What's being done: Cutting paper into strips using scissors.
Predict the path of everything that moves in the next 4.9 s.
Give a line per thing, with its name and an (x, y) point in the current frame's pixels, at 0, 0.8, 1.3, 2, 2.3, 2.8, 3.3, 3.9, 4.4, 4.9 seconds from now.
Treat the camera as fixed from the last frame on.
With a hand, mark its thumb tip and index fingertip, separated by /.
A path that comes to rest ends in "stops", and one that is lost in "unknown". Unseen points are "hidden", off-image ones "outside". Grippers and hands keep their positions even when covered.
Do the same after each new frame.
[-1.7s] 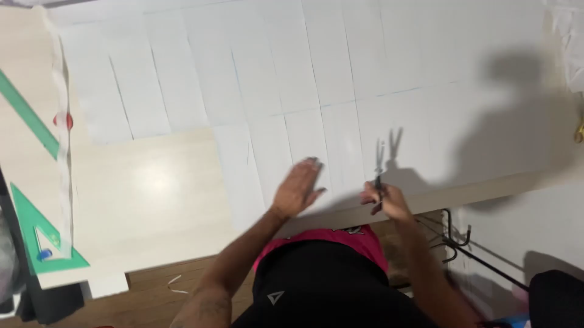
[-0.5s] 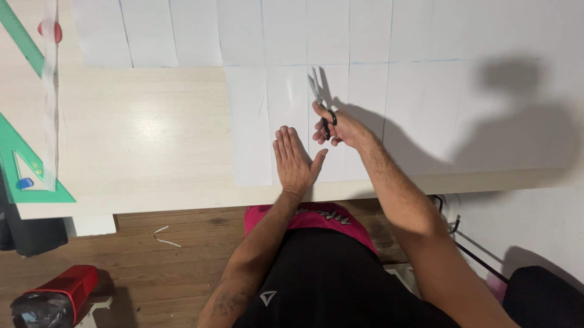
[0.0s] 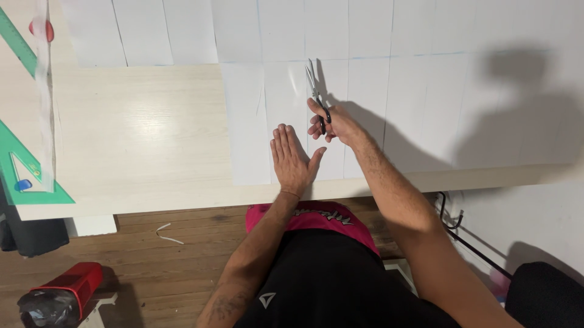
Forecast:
black-handled scissors: (318, 98) (311, 95) (310, 92) (307, 76) (304, 74) (305, 72) (305, 67) (307, 50) (305, 32) (307, 11)
right hand: (306, 98)/(312, 122) (299, 96)/(307, 116) (296, 98)/(307, 115) (294, 81)/(303, 100) (291, 76)/(299, 99) (292, 77)/(300, 98) (292, 71)/(300, 93) (294, 54)/(302, 77) (292, 35)/(303, 59) (292, 15)/(302, 41)

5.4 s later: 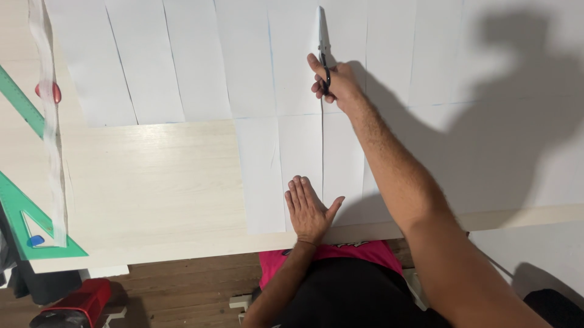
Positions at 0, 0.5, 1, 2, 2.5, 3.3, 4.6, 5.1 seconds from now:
black-handled scissors: (322, 53) (322, 33) (319, 10) (326, 32) (331, 170) (286, 161) (288, 150) (277, 146)
left hand: (344, 198)/(302, 180) (343, 197)/(301, 179) (341, 197)/(300, 180) (343, 199)/(302, 180) (298, 206)/(266, 185) (303, 210)/(250, 187) (280, 208)/(256, 188) (306, 206)/(266, 184)
right hand: (307, 56)/(318, 80) (306, 37)/(317, 62) (302, 13)/(315, 39) (310, 30)/(323, 66) (325, 179)/(324, 192) (274, 166)/(282, 182) (278, 154)/(284, 171) (266, 151)/(274, 167)

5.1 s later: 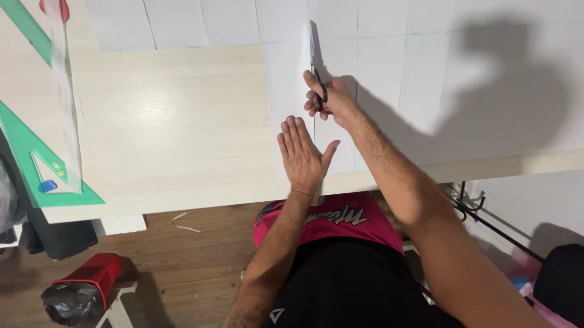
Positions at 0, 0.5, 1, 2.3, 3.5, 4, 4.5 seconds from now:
black-handled scissors: (314, 69) (311, 53) (311, 37) outside outside outside outside
right hand: (303, 72)/(308, 97) (298, 57)/(305, 84) (298, 39)/(306, 68) outside/(305, 18) outside outside outside

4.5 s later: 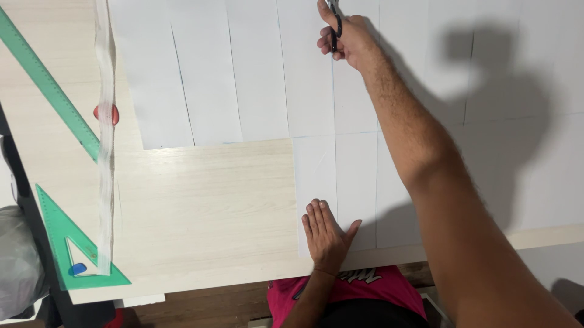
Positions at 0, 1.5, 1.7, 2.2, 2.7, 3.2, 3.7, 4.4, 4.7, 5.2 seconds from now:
black-handled scissors: (334, 13) (491, 226) (487, 177) (442, 126) (429, 118) (418, 119) (418, 116) (419, 121) stops
left hand: (360, 220)/(321, 203) (378, 212)/(327, 206) (385, 220)/(334, 214) (384, 210)/(338, 209) (379, 206)/(334, 204) stops
right hand: (317, 2)/(324, 34) (499, 249)/(510, 252) (488, 199)/(496, 196) (446, 141)/(466, 141) (435, 132)/(456, 129) (425, 132)/(447, 127) (427, 129)/(447, 125) (427, 137)/(449, 133) stops

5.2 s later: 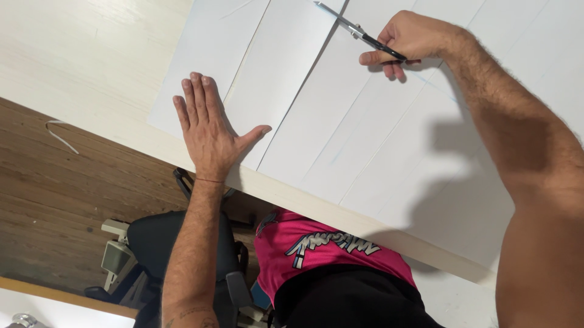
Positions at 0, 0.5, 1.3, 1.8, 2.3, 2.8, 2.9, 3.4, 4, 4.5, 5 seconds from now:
black-handled scissors: (360, 35) (350, 26) (339, 19) (336, 17) (334, 16) (324, 8) (322, 7) (317, 3) outside outside outside
right hand: (356, 65)/(385, 74) (347, 56)/(370, 66) (334, 49)/(359, 58) (326, 44)/(350, 53) (325, 42)/(346, 53) (320, 38)/(342, 49) (318, 36)/(345, 45) (314, 31)/(342, 37) (292, 23)/(320, 34) (287, 21)/(322, 32) (280, 11)/(314, 25)

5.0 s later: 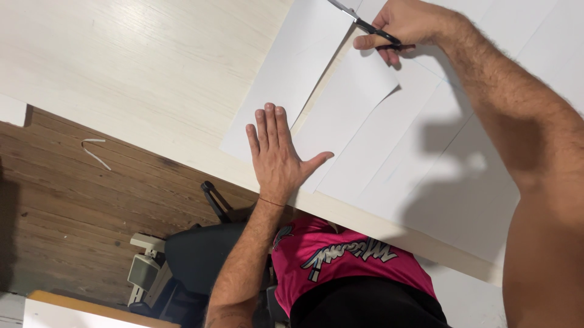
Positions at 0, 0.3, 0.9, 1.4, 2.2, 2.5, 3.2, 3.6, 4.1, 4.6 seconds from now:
black-handled scissors: (360, 22) (354, 17) (457, 107) (463, 300) outside outside (507, 304) (483, 299) (452, 305) (540, 220)
white paper strip: (341, 111) (344, 112) (286, 118) (226, 56) (222, 49) stops
white paper strip: (287, 71) (287, 71) (233, 91) (158, 39) (148, 28) stops
left hand: (334, 153)/(278, 109) (335, 154)/(278, 109) (284, 156)/(225, 115) (263, 123)/(215, 77) (357, 225)/(366, 199) (370, 212)/(368, 176) (373, 209)/(358, 177) (376, 212)/(352, 183) (375, 220)/(348, 172) (380, 203)/(360, 180)
right hand: (352, 47)/(384, 58) (345, 42)/(376, 49) (444, 145)/(470, 133) (421, 298)/(476, 283) outside outside (480, 306)/(483, 304) (455, 303)/(456, 298) (428, 309)/(426, 302) (524, 238)/(525, 238)

